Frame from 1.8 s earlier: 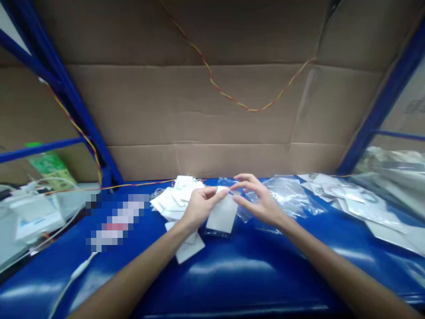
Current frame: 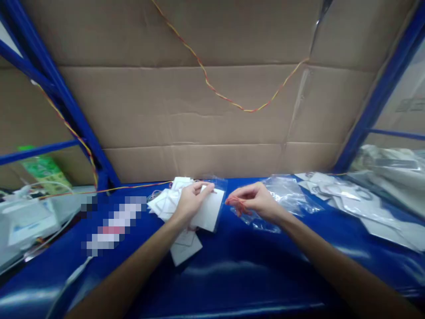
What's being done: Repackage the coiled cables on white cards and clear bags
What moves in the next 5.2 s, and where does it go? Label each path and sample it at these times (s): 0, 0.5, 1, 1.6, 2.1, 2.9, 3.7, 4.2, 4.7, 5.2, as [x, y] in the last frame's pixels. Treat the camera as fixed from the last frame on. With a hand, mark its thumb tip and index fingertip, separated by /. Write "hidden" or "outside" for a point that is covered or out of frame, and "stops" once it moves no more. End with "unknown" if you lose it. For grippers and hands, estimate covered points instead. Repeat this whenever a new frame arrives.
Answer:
white card in clear bag: [210, 208] [219, 221] [219, 219] [220, 218] [220, 217] [219, 216] [220, 206] [225, 210] [227, 210] [229, 207]
red coiled cable: [235, 204] [228, 199] [230, 195] [227, 190] hidden hidden hidden hidden hidden hidden
left hand: [216, 185]/[215, 188] [232, 200]/[231, 198] [229, 196]/[231, 197] [228, 194]/[231, 192] [228, 194]/[229, 193] [229, 195]/[229, 191] [223, 188]/[222, 185] [221, 189]/[221, 188] [221, 193]/[223, 193] [218, 195]/[223, 197]
right hand: [229, 203]/[227, 203] [231, 194]/[231, 194] [233, 192]/[226, 196] [229, 197]/[225, 185] [232, 196]/[233, 211] [226, 211]/[221, 208] [231, 192]/[231, 180] [234, 191]/[234, 190] [251, 170]/[232, 183] [232, 193]/[229, 194]

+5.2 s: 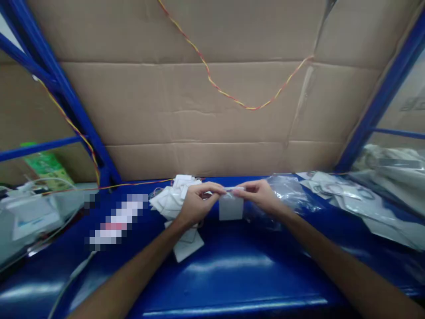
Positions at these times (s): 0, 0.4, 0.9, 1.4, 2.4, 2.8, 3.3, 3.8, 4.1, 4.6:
white card in clear bag: [231, 205] [231, 208] [228, 204] [228, 197] [228, 194] [233, 177] [231, 185] [230, 188] stops
red coiled cable: hidden hidden hidden hidden [226, 187] [232, 172] [233, 182] [230, 185] stops
left hand: [220, 193]/[225, 195] [230, 192]/[225, 198] [225, 191]/[217, 195] [222, 187]/[222, 188] [221, 186]/[218, 185] [214, 183]/[207, 172] [215, 192]/[216, 186] [215, 202]/[214, 196] [224, 212]/[219, 187] [213, 204]/[212, 198]
right hand: [234, 191]/[231, 192] [233, 195]/[230, 190] [235, 190]/[231, 195] [240, 179]/[231, 180] [231, 194]/[225, 189] [237, 183]/[242, 171] [233, 196]/[232, 195] [234, 200]/[232, 193] [229, 218]/[233, 184] unknown

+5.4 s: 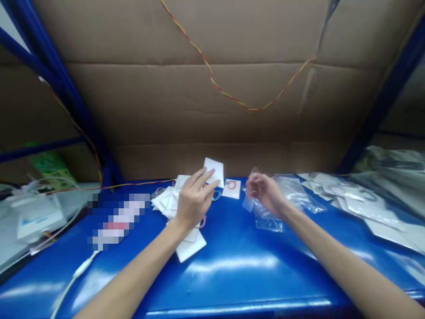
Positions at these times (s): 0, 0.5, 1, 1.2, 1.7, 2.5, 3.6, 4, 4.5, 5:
white card: [214, 172] [237, 186] [232, 199] [236, 196] [235, 195] [232, 197] [232, 202] [235, 200] [240, 193] [240, 192]
clear plastic bag: [250, 192] [237, 204] [228, 211] [231, 208] [230, 206] [230, 205] [232, 212] [234, 212] [234, 203] [232, 201]
left hand: [212, 187]/[220, 183] [224, 203]/[235, 197] unknown
right hand: [253, 180]/[251, 184] [238, 187]/[233, 185] [232, 199]/[225, 195] [232, 197]/[231, 195] [233, 199]/[232, 200] [234, 199]/[225, 197] [230, 202]/[230, 208] [232, 199]/[236, 206] [238, 187]/[239, 194] [236, 189]/[242, 193]

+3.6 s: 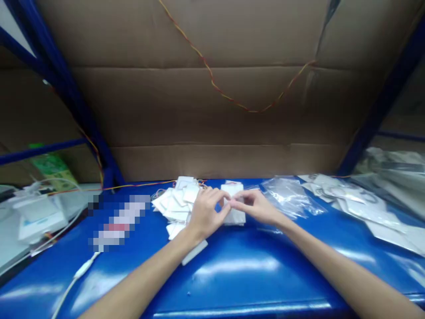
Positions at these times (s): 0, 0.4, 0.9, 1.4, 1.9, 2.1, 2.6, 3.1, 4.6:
white card: [233, 204] [236, 202] [240, 195] [241, 193] [241, 194] [248, 195] [248, 194] [249, 190] [244, 196]
clear plastic bag: [232, 214] [235, 213] [235, 204] [232, 202] [227, 199] [227, 201] [227, 199] [216, 192] [231, 222]
left hand: [230, 202]/[230, 202] [231, 201]/[232, 199] [226, 197]/[227, 187] [229, 191]/[223, 184] [227, 189]/[225, 186] [226, 188]/[224, 185] [225, 186]/[222, 184] [215, 186]/[211, 185] [239, 202]/[237, 200]
right hand: [231, 204]/[231, 210] [233, 200]/[236, 208] [239, 188]/[240, 196] [237, 191]/[243, 195] [236, 194]/[236, 194] [237, 191]/[244, 197] [239, 188]/[254, 194] [243, 185]/[249, 190] [238, 197]/[235, 198]

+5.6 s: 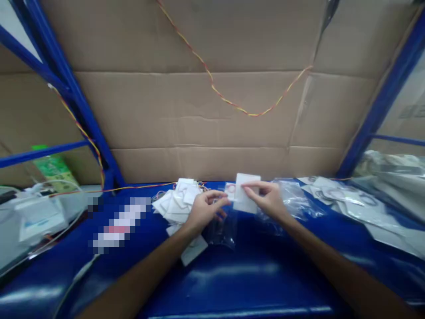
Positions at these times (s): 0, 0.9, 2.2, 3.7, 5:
white card: [247, 193] [247, 183] [245, 190] [228, 210] [223, 224]
left hand: [230, 199]/[227, 196] [233, 198]/[229, 196] [239, 208]/[234, 208] [234, 200]/[230, 196] [233, 197]/[228, 199]
right hand: [245, 189]/[241, 188] [247, 180]/[247, 173] [250, 180]/[248, 181] [235, 199]/[227, 185] [235, 200]/[233, 203]

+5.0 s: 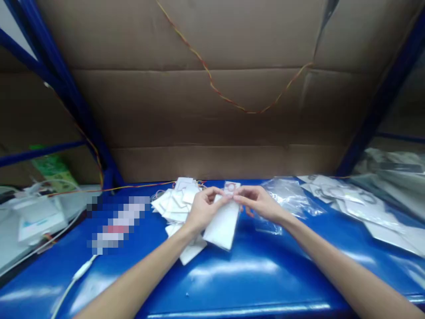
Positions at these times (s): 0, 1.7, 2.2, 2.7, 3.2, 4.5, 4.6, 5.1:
white card: [222, 222] [205, 190] [206, 191] [207, 192] [223, 221] [231, 218] stops
clear plastic bag: [222, 225] [203, 186] [204, 187] [205, 189] [223, 221] [231, 217] stops
teal coiled cable: hidden hidden [218, 210] [222, 196] [232, 189] [229, 193] stops
left hand: [232, 196]/[227, 198] [192, 171]/[192, 176] [193, 173]/[194, 177] [198, 173]/[199, 177] [231, 194]/[226, 197] [231, 197]/[232, 195] [231, 196]/[233, 196] [232, 196]/[226, 188]
right hand: [234, 198]/[232, 202] [214, 227]/[210, 207] [223, 213]/[224, 217] [225, 194]/[224, 198] [239, 189]/[236, 193] [232, 195]/[230, 191] [233, 196]/[230, 183] [233, 195]/[232, 198]

